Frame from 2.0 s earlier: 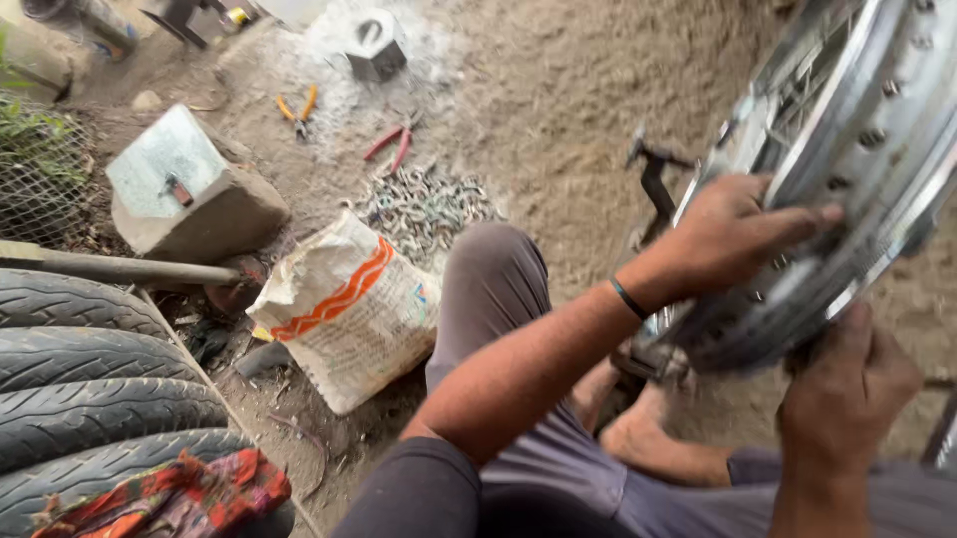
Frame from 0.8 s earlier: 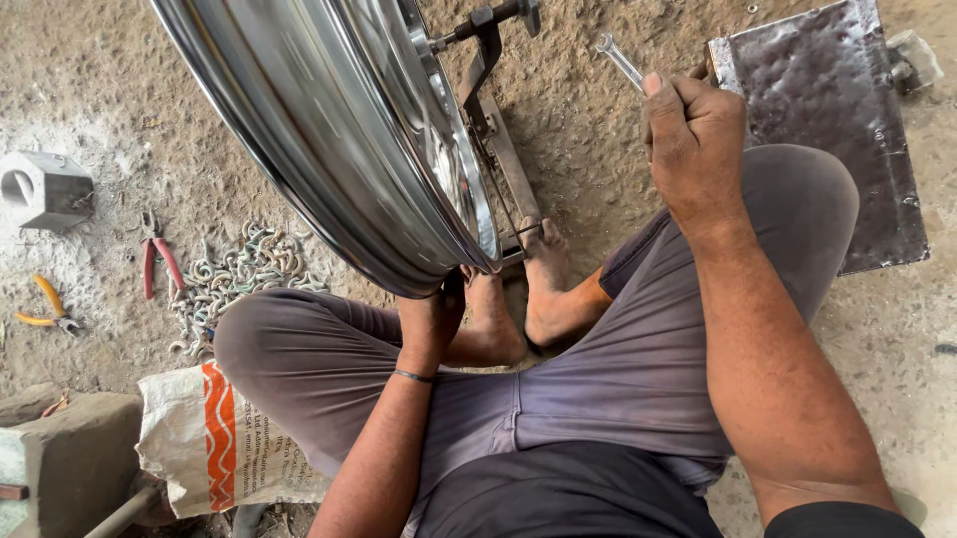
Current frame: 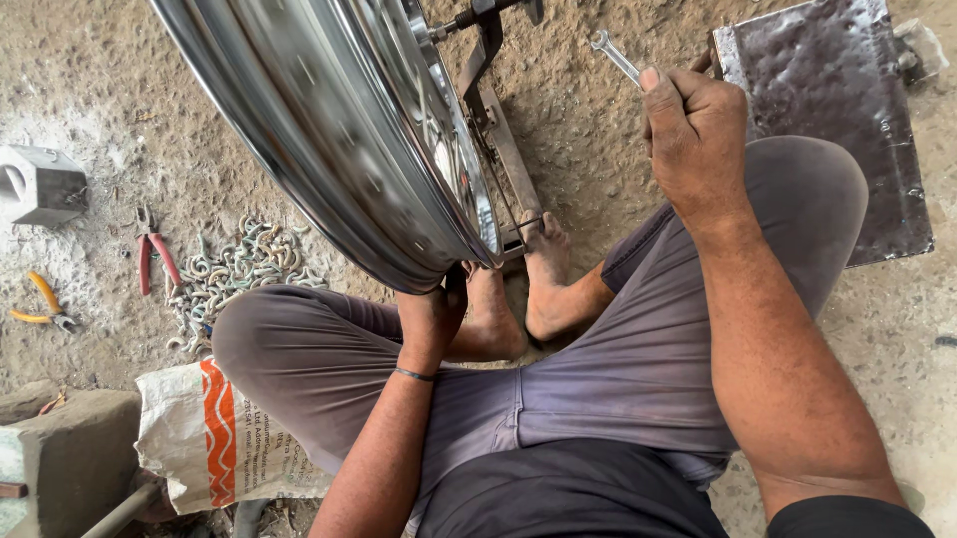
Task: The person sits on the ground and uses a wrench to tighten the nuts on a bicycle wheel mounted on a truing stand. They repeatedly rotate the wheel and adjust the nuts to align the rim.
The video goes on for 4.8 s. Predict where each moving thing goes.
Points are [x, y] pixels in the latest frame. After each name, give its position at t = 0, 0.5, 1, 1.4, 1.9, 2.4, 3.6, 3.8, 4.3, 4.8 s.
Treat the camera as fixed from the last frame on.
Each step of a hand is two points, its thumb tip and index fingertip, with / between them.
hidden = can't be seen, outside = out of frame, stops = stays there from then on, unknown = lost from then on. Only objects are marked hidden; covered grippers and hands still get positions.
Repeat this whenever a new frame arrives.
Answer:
chrome spoked wheel: [351, 127] [346, 129] [347, 131] [339, 134] [341, 131] [346, 124] [333, 123] [346, 107] [360, 88] [348, 86]
left hand: [458, 263]/[460, 252] [461, 263]/[457, 255] [460, 264]/[455, 255] [454, 268]/[453, 256] [372, 259]/[352, 268] [329, 235]/[324, 257] [386, 203]/[392, 207] [405, 192]/[410, 196] [424, 186]/[410, 155] [404, 169]/[402, 145]
right hand: [645, 73]/[651, 132] [645, 75]/[648, 137] [646, 76]/[649, 135] [648, 76]/[649, 136] [645, 75]/[647, 133] [648, 79]/[652, 136] [480, 121]/[485, 119] [491, 94]/[485, 85] [458, 19]/[439, 7] [464, 53]/[458, 87]

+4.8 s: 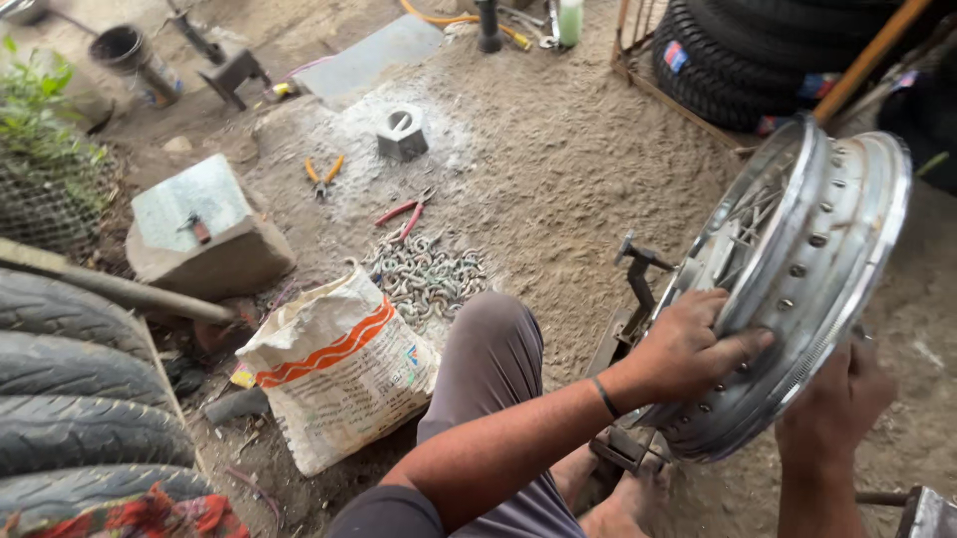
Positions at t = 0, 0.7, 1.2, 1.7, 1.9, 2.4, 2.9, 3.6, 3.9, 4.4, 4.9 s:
chrome spoked wheel: [781, 287] [771, 275] [801, 284] [789, 297] [783, 301] [777, 278] [753, 286] [698, 275] [682, 265] [650, 263] [651, 262]
small steel wrench: hidden hidden hidden hidden hidden [796, 352] [876, 456] [863, 414] [872, 393] [872, 414] [868, 411]
left hand: [765, 347]/[749, 332] [763, 326]/[737, 325] [796, 314]/[766, 326] [787, 305]/[754, 314] [783, 297]/[761, 302] [765, 298]/[738, 298] [668, 352]/[664, 349] [589, 397]/[579, 377] [611, 401]/[620, 387] [619, 410]/[641, 397] [618, 411]/[632, 401]
right hand: [832, 337]/[799, 343] [802, 303]/[797, 292] [837, 281]/[832, 299] [766, 371]/[781, 414] [754, 363]/[754, 402] [799, 366]/[798, 419] [893, 471]/[860, 509] [874, 433]/[844, 461] [877, 413]/[854, 442] [882, 433]/[861, 461] [876, 431]/[852, 461]

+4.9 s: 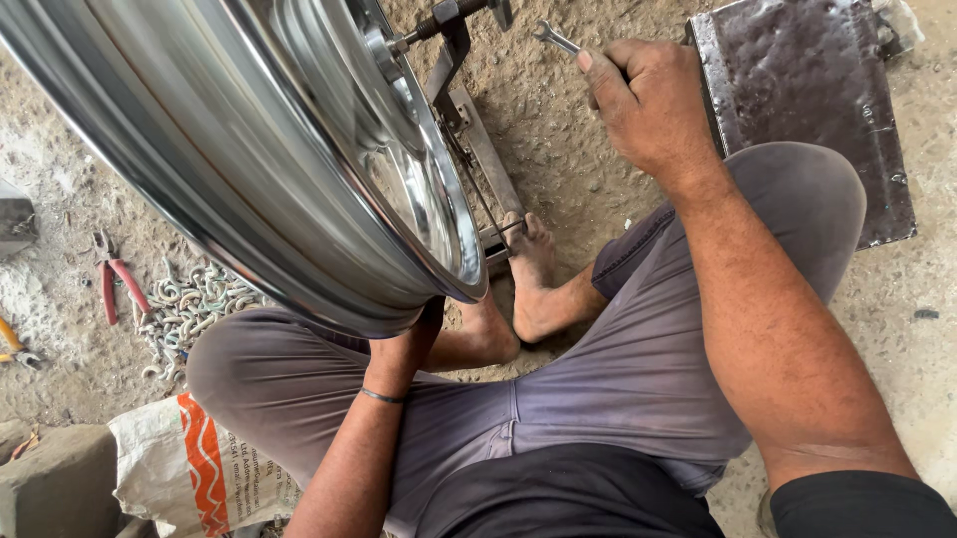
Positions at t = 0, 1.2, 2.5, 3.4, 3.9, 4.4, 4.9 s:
chrome spoked wheel: [284, 149] [289, 143] [294, 146] [302, 143] [297, 150] [292, 158] [302, 160]
left hand: [440, 282]/[437, 263] [366, 325]/[254, 280] [364, 301]/[198, 270] [322, 304]/[228, 253] [315, 303]/[160, 259] [320, 290]/[187, 243] [290, 290]/[161, 248]

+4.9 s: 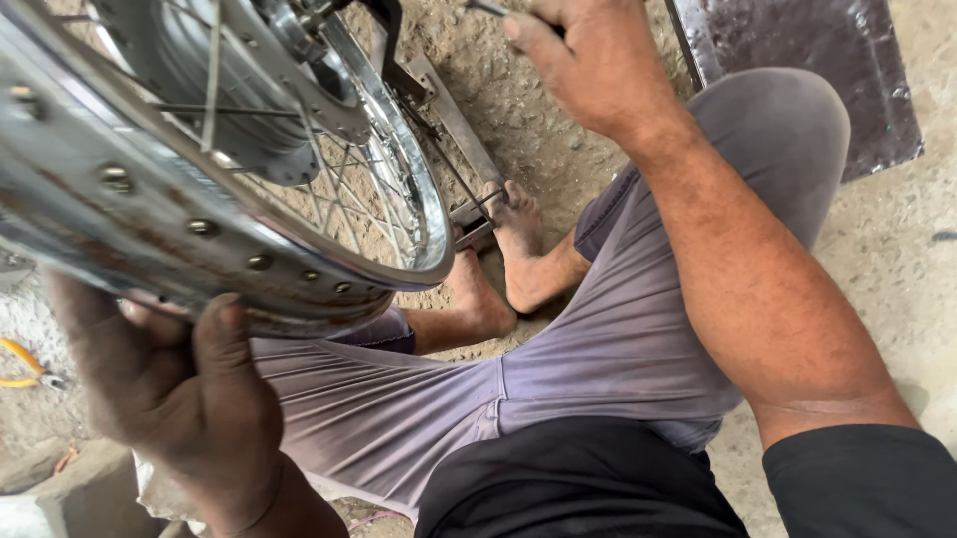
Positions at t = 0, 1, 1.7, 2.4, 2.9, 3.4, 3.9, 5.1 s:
chrome spoked wheel: [217, 157] [158, 141] [181, 144] [127, 117] [126, 143] [129, 142] [146, 153] [36, 80]
small steel wrench: [490, 9] [377, 173] hidden hidden [355, 148] [278, 99] hidden [333, 153]
left hand: [225, 295]/[78, 267] [221, 230]/[202, 202] [283, 251]/[309, 225] [233, 228]/[261, 214] [188, 201]/[215, 231] [208, 221]/[222, 199] [204, 210]/[220, 195] [203, 243]/[225, 223]
right hand: [514, 20]/[531, 52] [391, 171]/[392, 162] [217, 58]/[230, 89] [356, 176]/[407, 213] [361, 144]/[383, 152] [273, 159]/[244, 129] [326, 161]/[349, 154] [300, 191]/[301, 161]

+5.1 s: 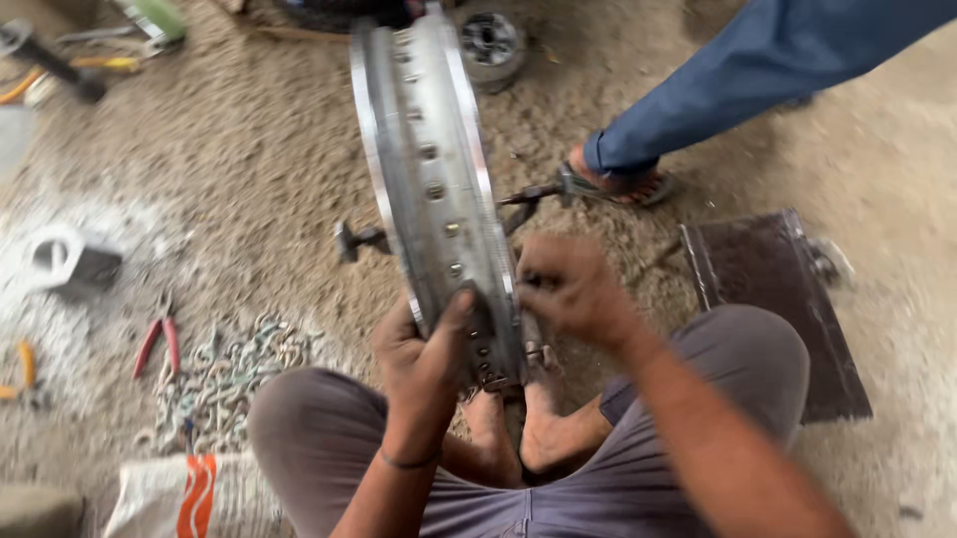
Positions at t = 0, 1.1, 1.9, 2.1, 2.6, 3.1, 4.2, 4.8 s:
chrome spoked wheel: [441, 194] [439, 233] [438, 242] [453, 240] [472, 243] [482, 236] [483, 226] [501, 227]
small steel wrench: [531, 279] [620, 274] [619, 276] [621, 277] [610, 291] [602, 323] hidden hidden
left hand: [464, 297]/[467, 293] [505, 367]/[506, 355] [507, 369]/[508, 359] [506, 378]/[506, 359] [490, 377]/[486, 363] [481, 339]/[449, 306] [497, 285]/[494, 274] [511, 286]/[509, 279]
right hand: [502, 293]/[505, 277] [614, 284]/[637, 310] [616, 287]/[637, 314] [617, 289]/[643, 317] [611, 303]/[621, 294] [596, 320]/[594, 318] [519, 207]/[521, 226] [565, 313]/[576, 337]

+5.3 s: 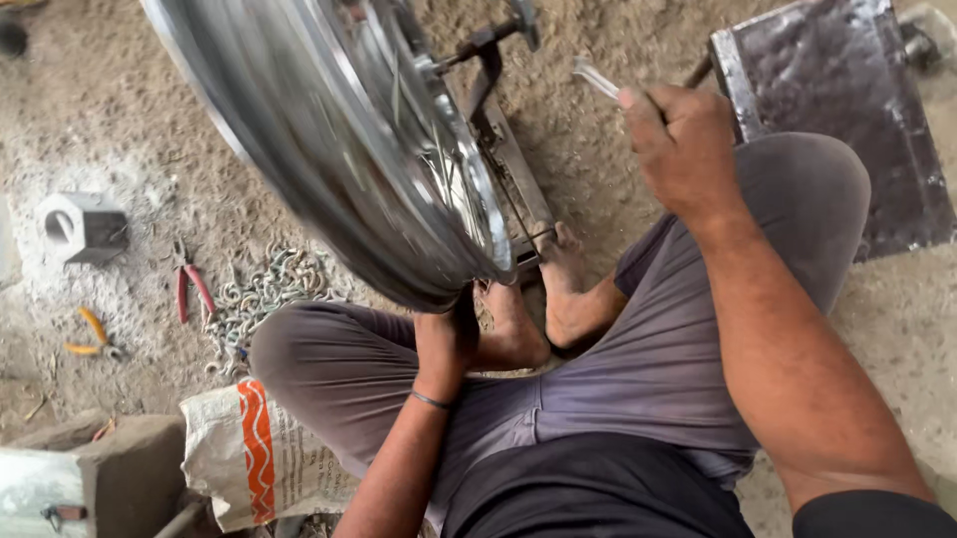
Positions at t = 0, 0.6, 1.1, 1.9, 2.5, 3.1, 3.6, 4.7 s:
chrome spoked wheel: [359, 142] [349, 134] [347, 136] [342, 133] [341, 137] [341, 139] [354, 136] [319, 205]
small steel wrench: [603, 84] [600, 93] [598, 96] [594, 102] [592, 104] [589, 109] [563, 163] hidden
left hand: [467, 287]/[469, 268] [470, 284]/[469, 270] [469, 283]/[470, 267] [474, 276]/[473, 266] [475, 278]/[473, 268] [471, 285]/[471, 274] [426, 293]/[404, 280] [360, 275]/[350, 250]
right hand: [623, 97]/[642, 142] [620, 103]/[645, 151] [618, 107]/[644, 153] [611, 110]/[631, 153] [612, 113]/[635, 156] [609, 118]/[635, 159] [582, 160]/[588, 157] [322, 96]/[316, 106]

